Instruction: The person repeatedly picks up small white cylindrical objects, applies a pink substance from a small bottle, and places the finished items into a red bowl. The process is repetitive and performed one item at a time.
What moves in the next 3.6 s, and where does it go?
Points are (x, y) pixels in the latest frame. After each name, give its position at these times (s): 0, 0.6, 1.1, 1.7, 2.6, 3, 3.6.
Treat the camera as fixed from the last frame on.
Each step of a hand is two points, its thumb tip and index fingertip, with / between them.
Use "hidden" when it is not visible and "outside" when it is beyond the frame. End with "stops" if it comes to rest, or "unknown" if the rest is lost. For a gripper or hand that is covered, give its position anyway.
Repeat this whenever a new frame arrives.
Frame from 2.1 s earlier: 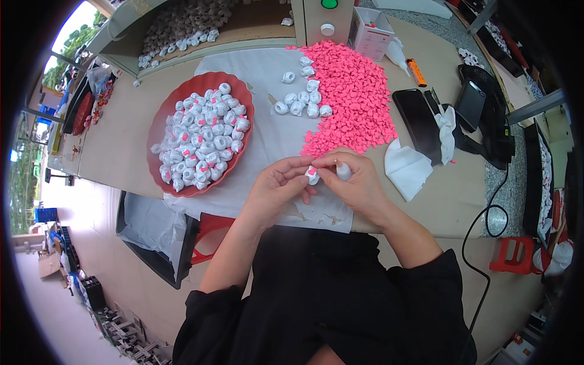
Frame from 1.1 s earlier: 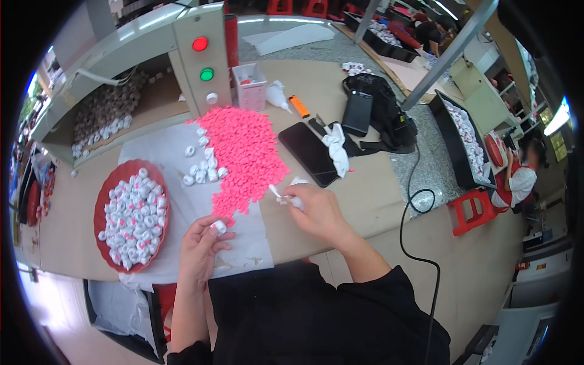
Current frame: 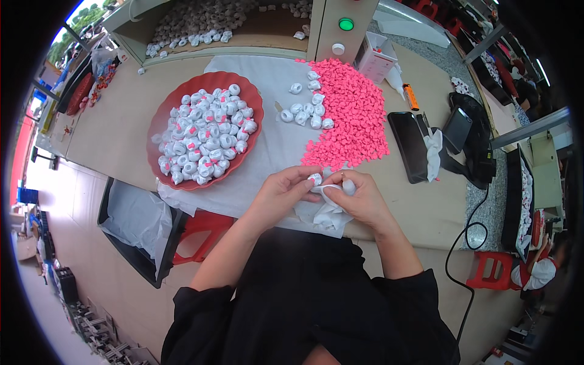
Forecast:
small translucent glue bottle: (349, 186) (345, 188) (348, 188) (347, 189) (326, 187) (328, 186) (407, 172)
white folded tissue: (328, 212) (326, 212) (326, 211) (327, 212) (316, 215) (317, 213) (370, 182)
left hand: (313, 181)/(322, 171) (315, 185)/(323, 174) (314, 183)/(322, 171) (317, 189)/(325, 174) (305, 189)/(312, 176) (305, 188)/(310, 175) (311, 181)/(319, 167)
right hand: (327, 191)/(326, 188) (323, 191)/(324, 187) (325, 190)/(325, 185) (326, 191)/(325, 183) (316, 191)/(317, 182) (315, 189)/(318, 180) (385, 165)/(384, 165)

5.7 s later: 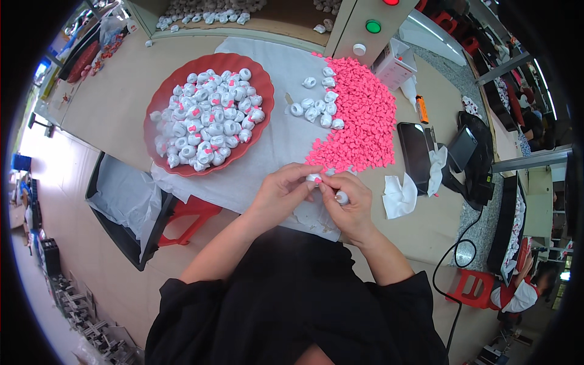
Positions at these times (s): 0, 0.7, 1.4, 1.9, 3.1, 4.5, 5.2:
small translucent glue bottle: (341, 197) (363, 173) (371, 178) (361, 187) stops
small white plastic toy figure: (297, 109) (303, 138) (310, 172) stops
left hand: (312, 185)/(321, 167) (295, 119)/(301, 97) (314, 183)/(313, 163) stops
right hand: (324, 189)/(326, 177) (368, 169)/(363, 155) (363, 178)/(369, 166) (350, 192)/(360, 178) (342, 192)/(357, 179) stops

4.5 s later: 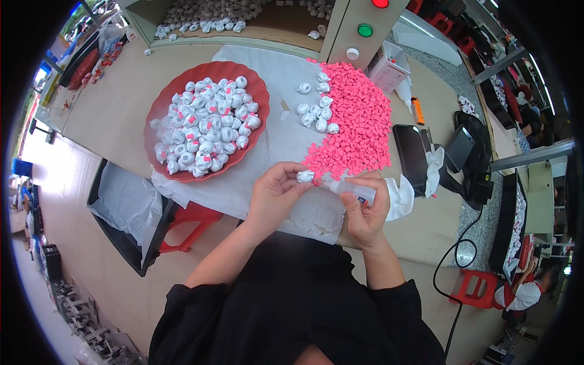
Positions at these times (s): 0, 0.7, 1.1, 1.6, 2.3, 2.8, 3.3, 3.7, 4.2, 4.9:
small translucent glue bottle: (355, 192) (353, 191) (375, 183) (372, 174) (355, 186) (349, 187) (346, 186) (344, 187) (335, 199) (346, 183)
right hand: (341, 194)/(355, 181) (339, 194)/(354, 180) (364, 186)/(377, 170) (365, 186)/(372, 161) (347, 184)/(343, 178) (323, 184)/(320, 176) (319, 186)/(320, 175) (320, 182)/(319, 177) (316, 191)/(319, 182) (322, 179)/(318, 174)

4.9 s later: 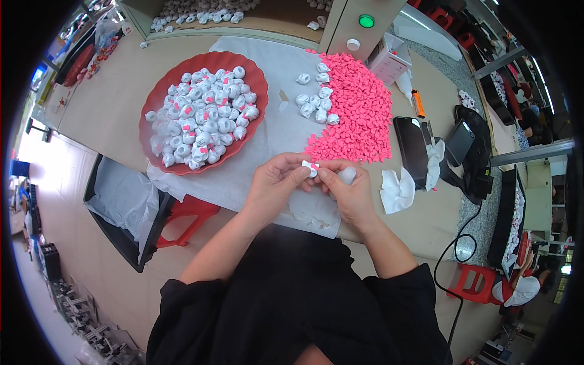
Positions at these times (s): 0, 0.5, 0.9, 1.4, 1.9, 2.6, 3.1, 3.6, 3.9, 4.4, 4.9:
small translucent glue bottle: (347, 175) (347, 172) (343, 182) (339, 186) (334, 192) (340, 185) (345, 170) (348, 173) (345, 168) (367, 161) (364, 173)
small white plastic toy figure: (310, 169) (309, 169) (308, 166) (306, 168) (307, 170) (309, 170) (235, 128) (289, 153) hidden hidden hidden
small white plastic toy figure: (308, 110) (308, 110) (308, 110) (308, 110) (308, 110) (308, 110) (308, 110) (308, 110) (308, 110) (307, 131) (303, 163)
tiny pink plastic part: (316, 166) (315, 166) (312, 169) (310, 171) (311, 174) (313, 172) (306, 164) (297, 154) hidden hidden hidden
left hand: (306, 170)/(311, 160) (303, 167)/(311, 158) (306, 171)/(313, 157) (308, 175)/(312, 160) (310, 176)/(313, 163) (312, 176)/(317, 160) (249, 140)/(243, 121) (287, 165)/(282, 142) (273, 133)/(278, 119) (311, 136)/(308, 127) (309, 173)/(307, 155)
right hand: (322, 171)/(317, 167) (322, 170)/(317, 166) (318, 175)/(315, 169) (317, 180)/(316, 168) (316, 184)/(318, 175) (319, 178)/(318, 172) (333, 173)/(336, 160) (341, 173)/(341, 160) (342, 169)/(342, 155) (359, 165)/(369, 147) (356, 175)/(365, 162)

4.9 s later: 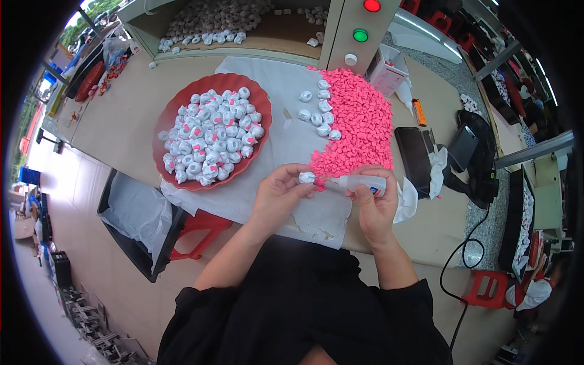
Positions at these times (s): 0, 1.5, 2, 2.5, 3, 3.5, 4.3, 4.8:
small translucent glue bottle: (364, 184) (354, 193) (354, 193) (356, 190) (355, 191) (373, 174) (351, 192) (360, 190)
right hand: (356, 187)/(365, 174) (341, 199)/(356, 184) (339, 200)/(355, 185) (344, 195)/(357, 182) (343, 197)/(356, 183) (366, 183)/(373, 161) (348, 192)/(345, 184) (337, 189)/(337, 185)

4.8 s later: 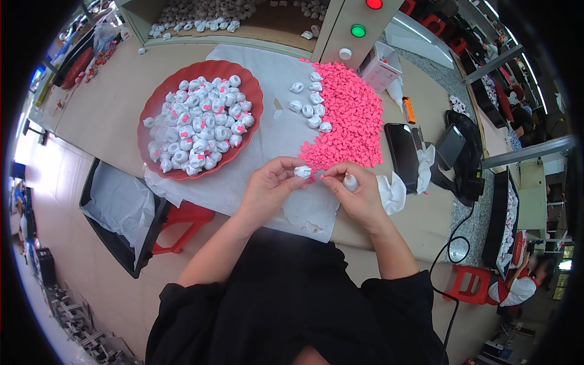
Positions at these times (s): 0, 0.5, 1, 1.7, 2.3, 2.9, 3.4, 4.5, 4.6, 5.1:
small translucent glue bottle: (350, 182) (342, 180) (339, 181) (328, 196) (327, 196) (344, 176) (336, 186) (332, 205) (332, 205) (348, 173)
tiny pink plastic part: (322, 177) (312, 181) (310, 179) (306, 181) (306, 179) (312, 171) (308, 178) (308, 187) (308, 186) hidden
left hand: (303, 180)/(306, 163) (305, 186)/(310, 171) (306, 184)/(310, 172) (302, 182)/(307, 172) (302, 181)/(306, 172) (300, 172)/(308, 168) (303, 182)/(308, 166) (301, 191)/(308, 173) (302, 190)/(308, 172) (270, 130)/(274, 114)
right hand: (327, 181)/(327, 177) (315, 183)/(320, 175) (313, 182)/(314, 176) (311, 187)/(314, 180) (311, 189)/(314, 179) (320, 173)/(315, 173) (314, 182)/(312, 175) (316, 194)/(315, 180) (315, 193)/(314, 180) (345, 168)/(345, 159)

